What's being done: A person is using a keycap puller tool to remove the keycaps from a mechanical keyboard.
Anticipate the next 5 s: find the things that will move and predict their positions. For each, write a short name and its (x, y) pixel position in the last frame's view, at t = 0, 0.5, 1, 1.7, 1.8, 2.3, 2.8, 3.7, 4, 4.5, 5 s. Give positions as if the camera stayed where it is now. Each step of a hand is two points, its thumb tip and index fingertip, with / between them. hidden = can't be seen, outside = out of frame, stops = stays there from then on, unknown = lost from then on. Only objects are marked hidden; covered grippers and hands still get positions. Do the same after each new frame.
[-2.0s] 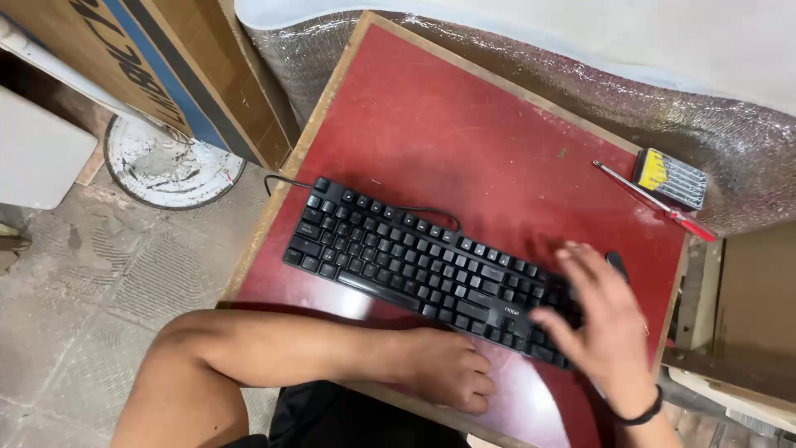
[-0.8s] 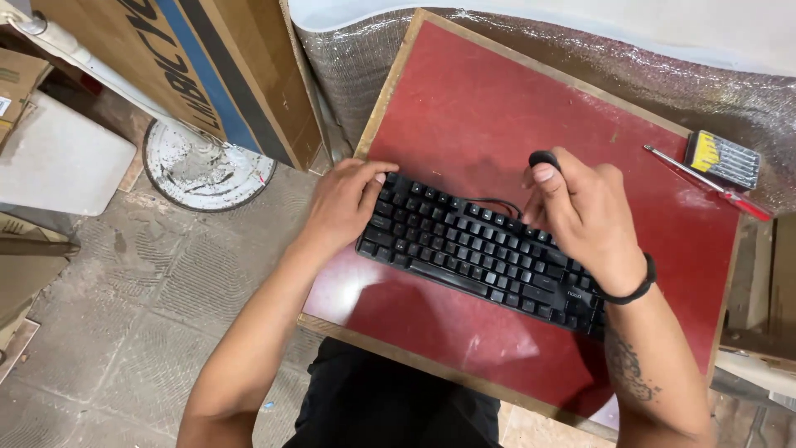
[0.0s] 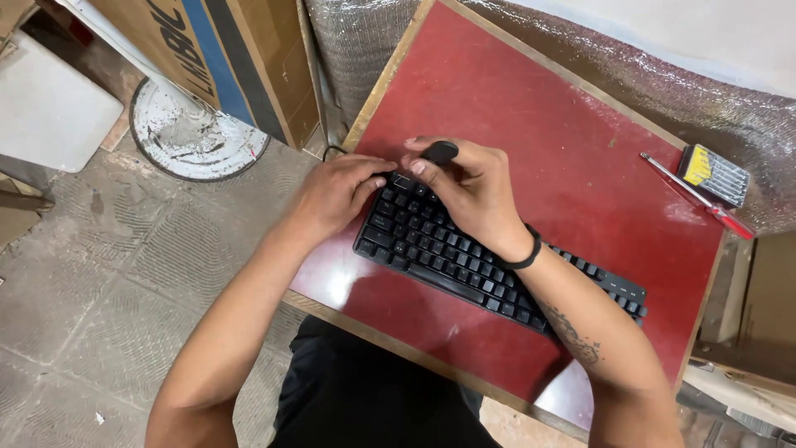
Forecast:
black wire keycap puller: (437, 154) (404, 176) (415, 168) (408, 165) (409, 170) (417, 157) (410, 161) (458, 145) (481, 194) (499, 211) (486, 172)
black keycap: hidden hidden hidden hidden hidden hidden hidden (400, 167) (399, 175) (418, 208) (434, 194)
left hand: (385, 178)/(394, 169) (386, 180)/(391, 173) (387, 180)/(392, 170) (386, 180)/(390, 170) (386, 179)/(391, 168) (387, 181)/(394, 169) (388, 181)/(389, 172) (402, 179)/(408, 161) (399, 183)/(404, 170) (414, 221)/(417, 205) (429, 205)/(424, 190)
right hand: (406, 165)/(403, 147) (387, 176)/(383, 171) (394, 173)/(388, 173) (392, 170)/(395, 168) (391, 172)/(391, 170) (396, 170)/(398, 168) (395, 167)/(389, 163) (426, 157)/(414, 155) (439, 185)/(430, 196) (449, 210)/(445, 217) (456, 191)/(460, 176)

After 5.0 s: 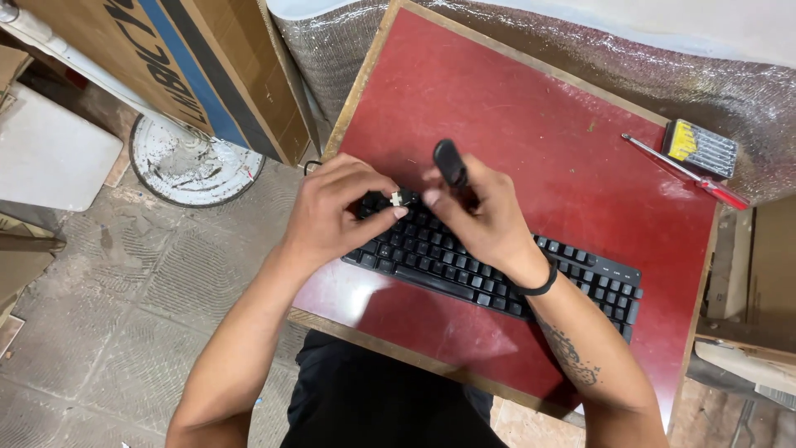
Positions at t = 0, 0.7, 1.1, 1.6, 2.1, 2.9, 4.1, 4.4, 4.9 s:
black wire keycap puller: (453, 171) (453, 170) (454, 175) (508, 155) (537, 139) (525, 138) (425, 60) (507, 95) (447, 168)
black keycap: (407, 198) hidden hidden (466, 188) (488, 169) (486, 166) (407, 79) stops
blue and white key switch: (396, 198) (403, 209) (408, 216) (381, 201) (375, 185) (371, 191) hidden hidden hidden
left hand: (403, 209)/(397, 195) (413, 209)/(416, 196) (409, 218)/(410, 202) (383, 206)/(384, 196) (371, 191)/(372, 181) (363, 190)/(361, 186) (387, 208)/(388, 192) (381, 195)/(388, 188) (378, 194)/(387, 188)
right hand: (427, 192)/(430, 177) (409, 215)/(414, 189) (413, 221)/(417, 196) (449, 202)/(453, 176) (477, 181)/(485, 156) (472, 183)/(482, 154) (425, 90)/(432, 76) (503, 124)/(501, 132) (424, 183)/(416, 178)

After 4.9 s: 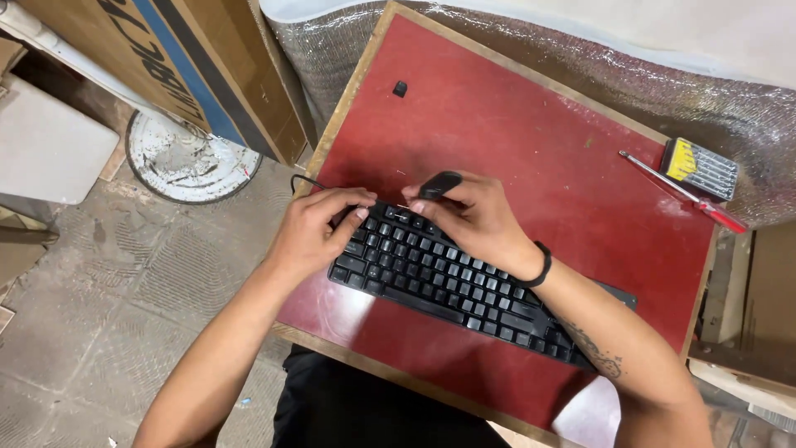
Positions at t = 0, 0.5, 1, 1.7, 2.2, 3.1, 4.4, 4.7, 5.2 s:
black wire keycap puller: (435, 187) (401, 206) (433, 178) (466, 192) (469, 167) (471, 154) (493, 156) (521, 148) (570, 165)
black keycap: (391, 213) (390, 208) (390, 202) (402, 199) (409, 214) (435, 225) hidden (445, 187) (415, 134)
left hand: (366, 208)/(375, 202) (366, 209)/(374, 202) (372, 211)/(376, 199) (406, 207)/(411, 178) (409, 204)/(413, 199) (435, 216)/(437, 206) (460, 227)/(444, 209) (441, 192)/(442, 176) (415, 122)/(412, 112)
right hand: (411, 201)/(403, 196) (390, 208)/(383, 209) (411, 192)/(399, 193) (423, 195)/(422, 182) (432, 185)/(428, 181) (441, 190)/(437, 179) (465, 190)/(458, 180) (487, 184)/(483, 171) (528, 198)/(524, 184)

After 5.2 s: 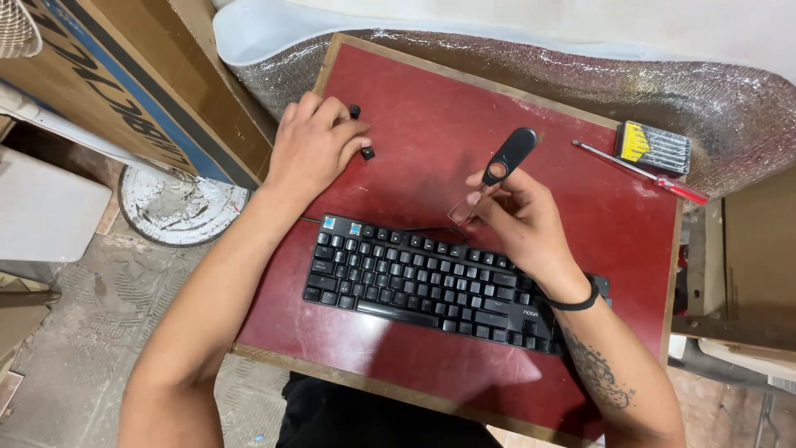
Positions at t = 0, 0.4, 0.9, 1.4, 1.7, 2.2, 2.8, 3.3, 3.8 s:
black wire keycap puller: (504, 162) (510, 168) (507, 174) (451, 206) (385, 214) (367, 223) (375, 219) (402, 201) (424, 187)
black keycap: (367, 152) (368, 135) (366, 119) stops
black keycap: (368, 230) (368, 230) (368, 230) (368, 230) (368, 230) hidden hidden (377, 231) (390, 225)
left hand: (365, 141)/(361, 132) (366, 142)/(354, 139) (362, 126)/(353, 125) (357, 182)/(359, 180) (346, 230)/(352, 217) (345, 230)/(352, 220) (344, 230)/(350, 222) (385, 245)/(375, 204) (385, 230)/(388, 204)
right hand: (471, 198)/(466, 186) (474, 203)/(470, 189) (468, 205)/(468, 187) (420, 221)/(416, 217) (371, 225)/(367, 225) (367, 227)/(376, 240) (362, 225)/(359, 228) (382, 217)/(380, 219) (399, 211)/(392, 210)

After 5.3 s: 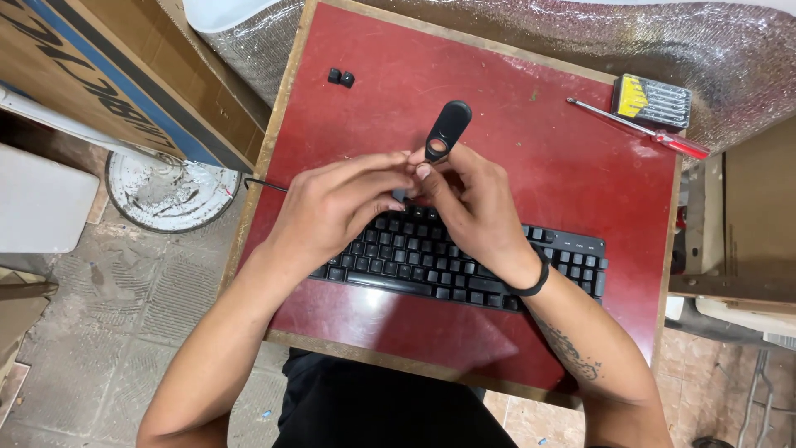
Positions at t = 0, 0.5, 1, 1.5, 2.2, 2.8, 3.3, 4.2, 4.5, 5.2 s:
black wire keycap puller: (444, 134) (507, 100) (505, 103) (506, 109) (494, 117) (490, 119) (492, 119) (425, 167) (389, 188) (377, 190)
black keycap: (399, 195) (362, 118) (363, 88) stops
left hand: (406, 197)/(413, 181) (361, 129)/(355, 113) (362, 92)/(358, 87) (358, 95)/(352, 63) (360, 93)/(356, 55) (348, 91)/(340, 57) (344, 92)/(336, 54) (341, 107)/(330, 69) (347, 204)/(352, 184) (351, 203)/(355, 193)
right hand: (418, 167)/(410, 161) (475, 132)/(464, 133) (473, 135)/(463, 133) (472, 138)/(463, 129) (460, 145)/(454, 137) (458, 149)/(452, 140) (458, 148)/(454, 138) (404, 185)/(399, 181) (375, 199)/(374, 197) (366, 199)/(366, 203)

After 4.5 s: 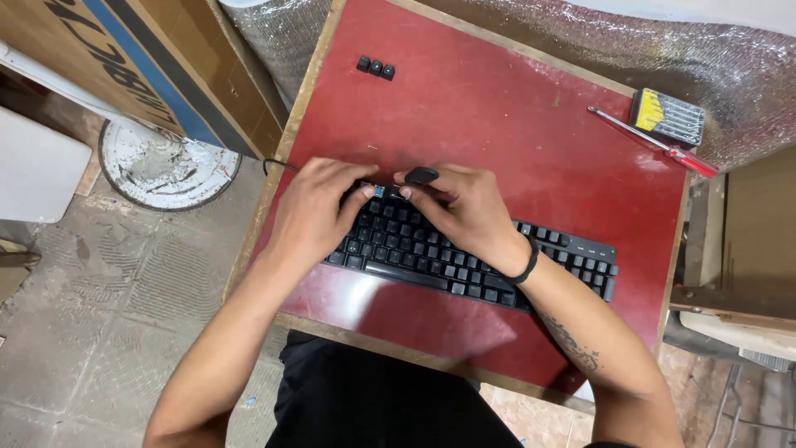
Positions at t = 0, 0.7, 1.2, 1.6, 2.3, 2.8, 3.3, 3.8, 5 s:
black wire keycap puller: (419, 177) (405, 179) (440, 156) (479, 162) (560, 137) (498, 152) (530, 150) (547, 135) (555, 136)
black keycap: (393, 193) (395, 191) (397, 189) (402, 188) (417, 183) (441, 189) (453, 188) (471, 166) (476, 162)
blue and white key switch: hidden hidden hidden (393, 191) (408, 184) (433, 202) (410, 199) (393, 189) (392, 195)
left hand: (369, 191)/(376, 172) (373, 191)/(377, 180) (387, 203)/(382, 166) (404, 196)/(406, 171) (416, 191)/(423, 166) (437, 200)/(437, 188) (414, 202)/(412, 189) (388, 198)/(394, 185) (389, 196)/(390, 192)
right hand: (404, 187)/(402, 185) (393, 186)/(391, 191) (413, 175)/(402, 171) (438, 176)/(428, 166) (533, 162)/(510, 175) (435, 201)/(488, 202) (444, 200)/(509, 203) (464, 176)/(524, 190) (473, 172)/(530, 190)

